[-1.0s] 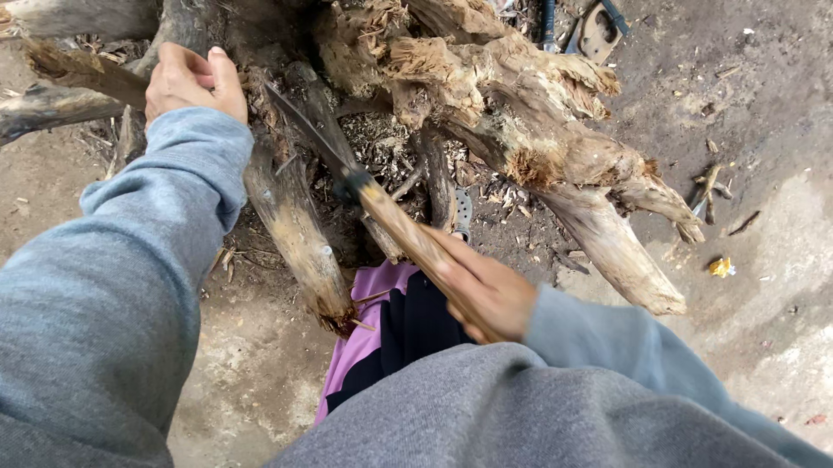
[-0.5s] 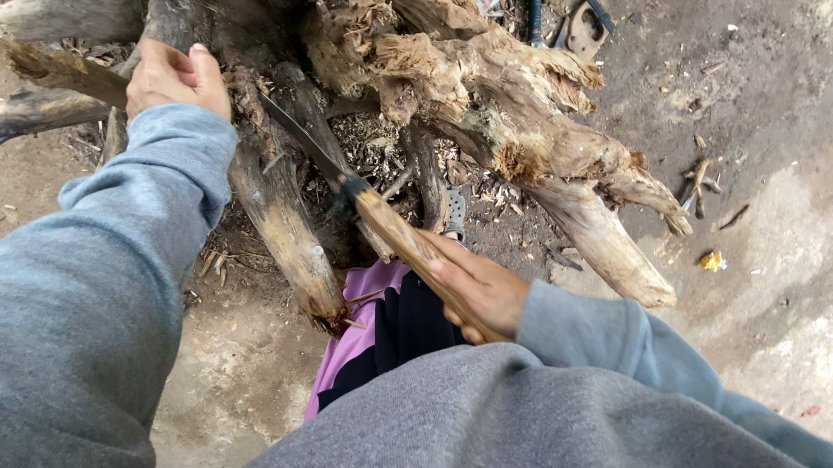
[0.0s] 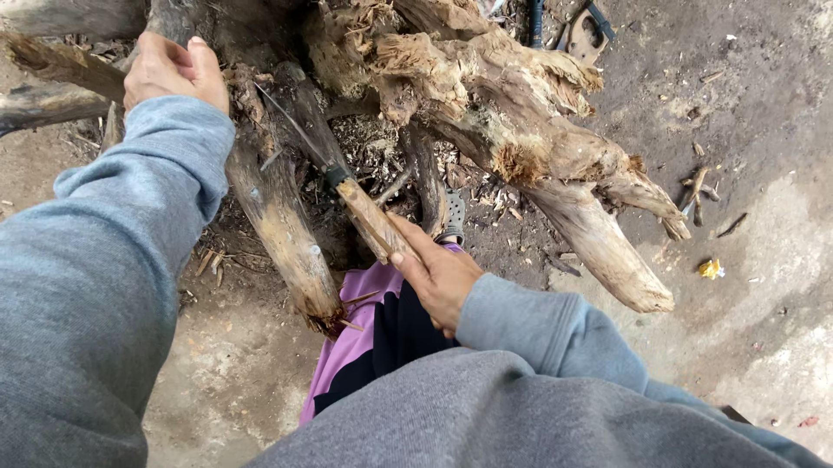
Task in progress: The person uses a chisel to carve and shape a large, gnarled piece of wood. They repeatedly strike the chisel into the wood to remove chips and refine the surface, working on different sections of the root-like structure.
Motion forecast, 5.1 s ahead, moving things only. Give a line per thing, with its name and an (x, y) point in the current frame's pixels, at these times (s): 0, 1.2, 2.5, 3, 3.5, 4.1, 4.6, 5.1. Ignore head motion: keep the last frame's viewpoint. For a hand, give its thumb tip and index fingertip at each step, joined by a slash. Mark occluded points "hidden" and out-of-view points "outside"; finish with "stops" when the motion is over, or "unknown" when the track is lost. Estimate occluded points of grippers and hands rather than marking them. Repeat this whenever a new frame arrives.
long wooden-handled chisel blade: (377, 225) (405, 197) (426, 167) (426, 159) (410, 169) (406, 174) (375, 199) (378, 204)
left hand: (197, 9)/(184, 29) outside/(179, 20) (208, 3)/(193, 37) (208, 3)/(193, 35) outside/(189, 28) outside/(189, 26) (212, 1)/(193, 31) outside/(192, 17)
right hand: (400, 257)/(392, 216) (429, 224)/(420, 185) (426, 182)/(414, 148) (410, 150)/(397, 135) (394, 156)/(383, 143) (390, 161)/(379, 150) (353, 167)/(344, 202) (358, 178)/(359, 169)

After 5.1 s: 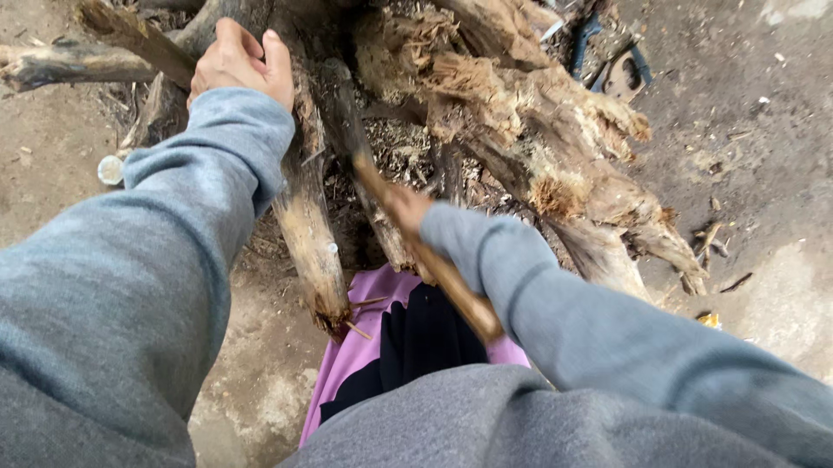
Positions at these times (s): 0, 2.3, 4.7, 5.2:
long wooden-handled chisel blade: (397, 214) (405, 242) (409, 228) (423, 234)
right hand: (382, 187)/(382, 177) (404, 238)/(399, 228) (417, 279)/(417, 233) (424, 235)/(417, 233)

